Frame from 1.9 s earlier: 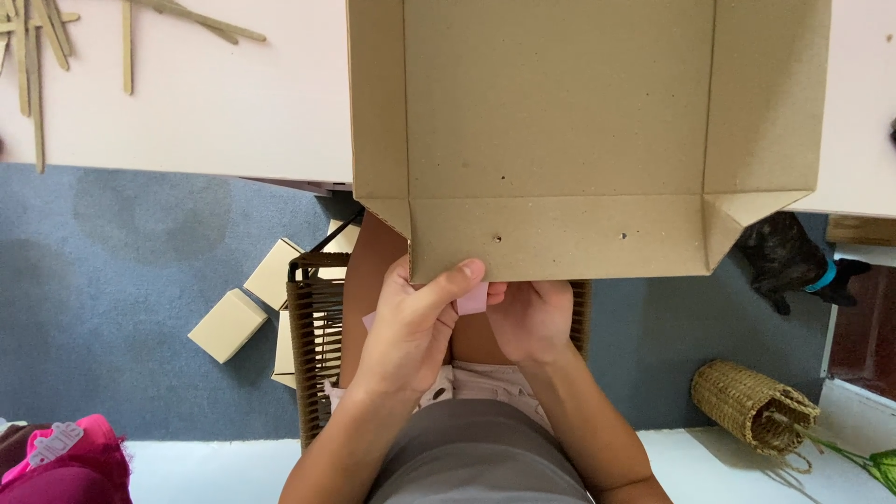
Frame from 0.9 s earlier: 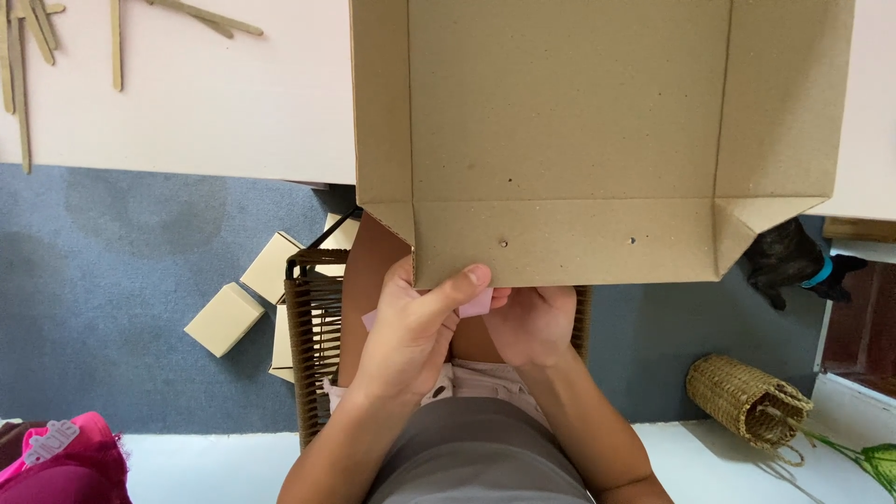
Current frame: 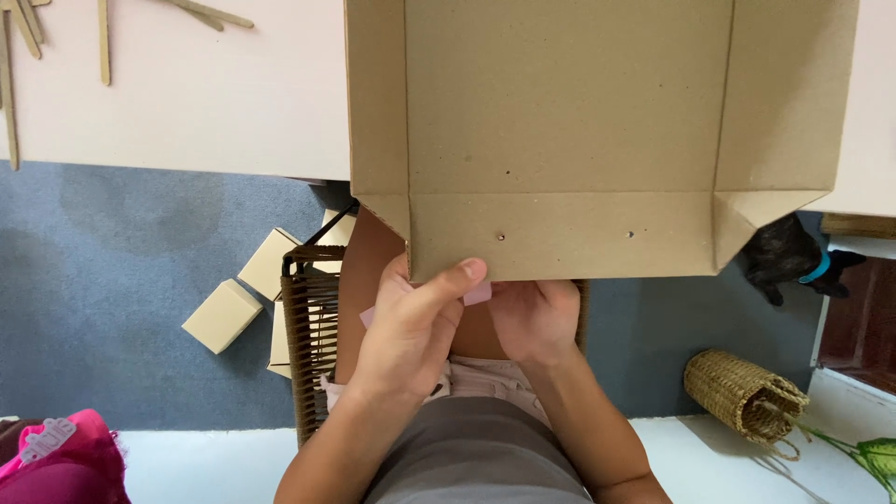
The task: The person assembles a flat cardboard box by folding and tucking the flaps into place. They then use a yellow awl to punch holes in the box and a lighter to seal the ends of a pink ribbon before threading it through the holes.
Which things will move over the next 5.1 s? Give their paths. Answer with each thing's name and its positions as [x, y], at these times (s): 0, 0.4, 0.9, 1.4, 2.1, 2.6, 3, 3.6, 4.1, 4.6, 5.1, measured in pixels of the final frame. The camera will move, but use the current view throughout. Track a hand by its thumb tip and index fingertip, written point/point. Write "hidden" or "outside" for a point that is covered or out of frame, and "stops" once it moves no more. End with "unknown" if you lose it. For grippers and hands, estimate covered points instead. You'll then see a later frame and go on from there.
brown cardboard box: [566, 90] [584, 75] [591, 76] [587, 75] [591, 72] [576, 61] [590, 74] [567, 80] [568, 85] [571, 90] [579, 92]
pink ribbon strip: [476, 293] [490, 291] [509, 309] [502, 312] [523, 312] [532, 305] [537, 313] [524, 319] [513, 315] stops
yellow awl: hidden [654, 391] [569, 266] [538, 251] [712, 89] [712, 89] [712, 89] [642, 116] [634, 176] [579, 245] [579, 247]
left hand: [490, 262]/[476, 234] [484, 259]/[485, 219] [513, 274]/[513, 232] [515, 273]/[515, 230] [523, 273]/[527, 224] [528, 267]/[519, 217] [535, 277]/[534, 227] [519, 283]/[501, 263] [510, 281]/[495, 239] [506, 281]/[498, 236] [506, 280]/[506, 242]
right hand: [534, 243]/[511, 217] [614, 367]/[599, 353] [548, 250]/[557, 227] [544, 254]/[544, 203] [553, 267]/[555, 254] [572, 248]/[565, 250] [564, 247]/[566, 246] [695, 132]/[647, 47] [617, 175]/[629, 83] [575, 183]/[567, 218] [580, 198]/[562, 221]

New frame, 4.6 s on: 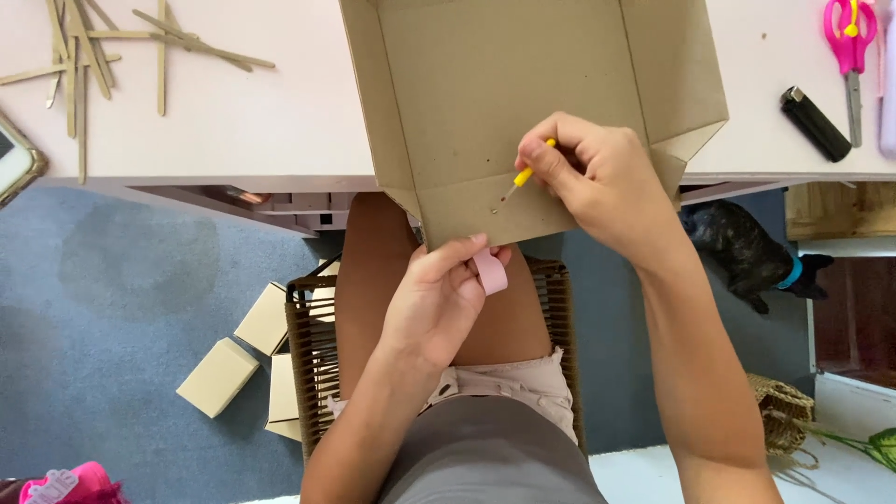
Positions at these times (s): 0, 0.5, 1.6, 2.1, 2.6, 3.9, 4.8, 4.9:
pink ribbon strip: [490, 272] [491, 270] [480, 251] [480, 253] [481, 254] hidden [489, 240] [491, 238]
yellow awl: [525, 174] [525, 178] [520, 182] [521, 182] [519, 182] [515, 184] [574, 121] [574, 121]
right hand: [521, 143]/[521, 177] [528, 156]/[518, 181] [526, 157]/[512, 182] [527, 159]/[518, 180] [528, 157]/[516, 180] [521, 157]/[508, 189] [495, 213]/[500, 209] [494, 207]/[501, 209]

